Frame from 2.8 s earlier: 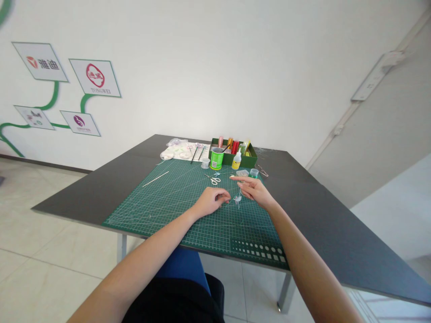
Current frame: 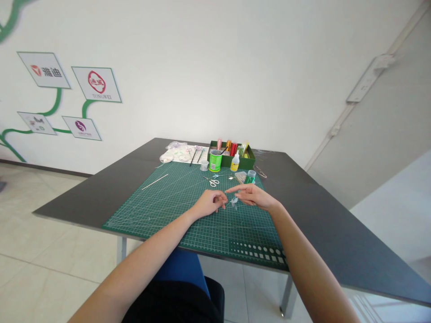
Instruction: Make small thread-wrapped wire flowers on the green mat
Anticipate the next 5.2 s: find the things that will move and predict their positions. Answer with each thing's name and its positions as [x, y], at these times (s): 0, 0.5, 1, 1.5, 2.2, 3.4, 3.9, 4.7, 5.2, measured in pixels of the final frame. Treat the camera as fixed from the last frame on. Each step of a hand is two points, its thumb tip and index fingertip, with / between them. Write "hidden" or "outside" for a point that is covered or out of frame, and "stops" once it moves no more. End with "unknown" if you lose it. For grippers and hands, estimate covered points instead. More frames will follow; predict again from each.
pale blue thread-wrapped wire flower: [234, 201] [234, 201] [234, 202] [234, 204] [233, 202] [231, 201] [232, 198] [230, 194] [228, 191]
left hand: [228, 201]/[226, 204] [228, 201]/[227, 205] [227, 202]/[226, 204] [228, 203]/[227, 205] [227, 199]/[225, 202] [224, 199]/[225, 203] [224, 197]/[224, 200] [224, 195]/[223, 197] [222, 191]/[223, 191]
right hand: [235, 196]/[226, 193] [236, 195]/[226, 192] [237, 196]/[226, 194] [238, 197]/[226, 194] [236, 186]/[226, 195] [235, 191]/[226, 192] [234, 192]/[225, 194] [232, 193]/[227, 197] [232, 194]/[224, 196]

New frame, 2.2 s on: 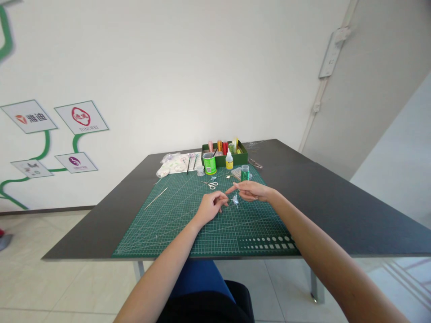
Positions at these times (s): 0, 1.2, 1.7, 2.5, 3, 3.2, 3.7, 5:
pale blue thread-wrapped wire flower: [234, 200] [233, 200] [232, 197] [230, 193] [228, 190] [227, 188] [223, 186] [217, 180]
left hand: [228, 199]/[227, 202] [226, 200]/[227, 203] [225, 198]/[225, 201] [224, 195]/[224, 197] [222, 192]/[223, 192] [221, 191]/[222, 191] [220, 191]/[219, 190] [215, 186]/[215, 185]
right hand: [233, 184]/[227, 195] [234, 190]/[226, 192] [233, 190]/[226, 194] [232, 192]/[228, 197] [232, 193]/[225, 196] [232, 194]/[225, 196] [232, 194]/[223, 194] [240, 171]/[237, 170]

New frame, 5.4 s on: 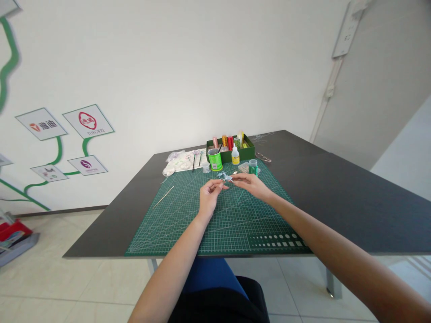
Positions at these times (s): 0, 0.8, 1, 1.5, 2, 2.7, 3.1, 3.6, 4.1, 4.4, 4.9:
pale blue thread-wrapped wire flower: [226, 178] [231, 180] [232, 182] [237, 175] [236, 177] [236, 173] [233, 164] [234, 165] [231, 166] stops
thin pale stick: [165, 195] [165, 195] [165, 195] [165, 195] [171, 191] [181, 187] [196, 183] [222, 176] [221, 178] [218, 179] hidden
left hand: [224, 183]/[223, 182] [225, 187]/[229, 184] [226, 187]/[228, 185] [196, 185]/[198, 181] [172, 191]/[171, 194] [180, 189]/[181, 190] [213, 172]/[214, 171] [227, 177]/[224, 180] [227, 179]/[224, 181] [226, 179]/[224, 180] [227, 180]/[227, 182]
right hand: [232, 183]/[228, 181] [224, 188]/[224, 188] [226, 187]/[226, 186] [231, 180]/[233, 182] [231, 182]/[233, 183] [232, 180]/[235, 181] [225, 167]/[228, 167] [228, 170]/[230, 171] [226, 172]/[229, 174] [224, 175]/[227, 177] [226, 176]/[227, 177]

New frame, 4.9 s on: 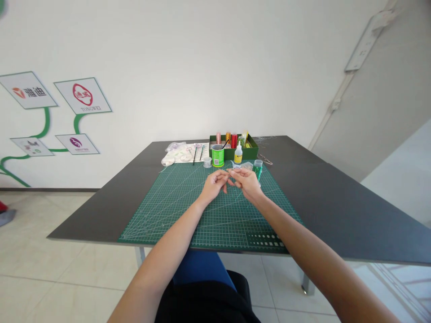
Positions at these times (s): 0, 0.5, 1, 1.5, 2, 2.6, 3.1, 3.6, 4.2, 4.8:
pale blue thread-wrapped wire flower: [235, 166] [234, 166] [232, 169] [230, 170] [226, 171] [232, 181] [241, 193] [241, 185] [227, 166] [222, 172]
left hand: [231, 176]/[230, 179] [229, 175]/[229, 181] [227, 176]/[227, 184] [223, 176]/[224, 183] [218, 176]/[221, 181] [222, 184]/[223, 187] [228, 192]/[229, 197] [231, 185]/[230, 194] [221, 173]/[221, 181] [214, 177]/[216, 183]
right hand: [230, 172]/[230, 173] [228, 173]/[229, 173] [227, 175]/[227, 176] [225, 175]/[226, 179] [223, 179]/[222, 182] [232, 172]/[226, 173] [237, 169]/[231, 169] [234, 176]/[228, 174] [231, 183]/[224, 183] [230, 188]/[223, 190]

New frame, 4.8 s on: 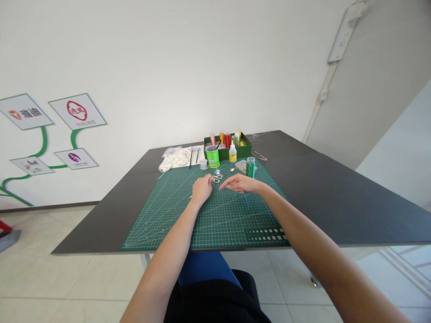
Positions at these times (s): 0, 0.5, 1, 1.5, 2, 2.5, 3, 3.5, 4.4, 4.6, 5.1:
pale blue thread-wrapped wire flower: [218, 172] [224, 178] [231, 188] [234, 185] [227, 172] [224, 169] [217, 166] [212, 165] [206, 163] [206, 165] [215, 171]
left hand: [211, 179]/[213, 184] [214, 185]/[217, 188] [220, 189]/[222, 194] [223, 186]/[224, 193] [219, 178]/[221, 183] [218, 176]/[222, 178] [216, 172]/[216, 174] [212, 170]/[213, 172] [204, 169]/[206, 170] [205, 171]/[207, 172] [210, 176]/[212, 179]
right hand: [226, 188]/[220, 190] [227, 186]/[220, 187] [229, 178]/[222, 178] [231, 177]/[224, 176] [229, 181]/[223, 181] [227, 182]/[220, 181] [228, 178]/[219, 175] [229, 180]/[223, 179] stops

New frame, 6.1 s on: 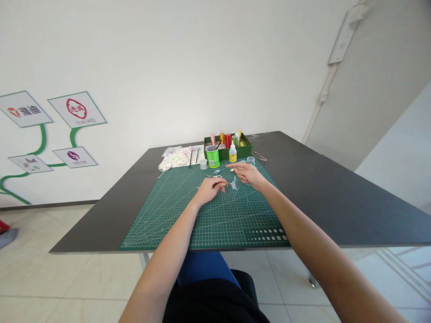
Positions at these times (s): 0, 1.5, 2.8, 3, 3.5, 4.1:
pale blue thread-wrapped wire flower: [234, 183] [219, 174] [231, 183] [231, 181] [225, 174] [222, 170]
thin pale stick: [198, 188] [189, 192] [195, 190] [195, 189] hidden hidden
left hand: [226, 183]/[229, 187] [212, 176]/[216, 178] [222, 183]/[227, 184] [223, 183]/[227, 184] [218, 178]/[221, 179] [217, 175]/[218, 176]
right hand: [232, 169]/[226, 167] [228, 186]/[221, 188] [230, 175]/[222, 172] [231, 174]/[222, 172] [228, 183]/[222, 182] [228, 182]/[221, 183]

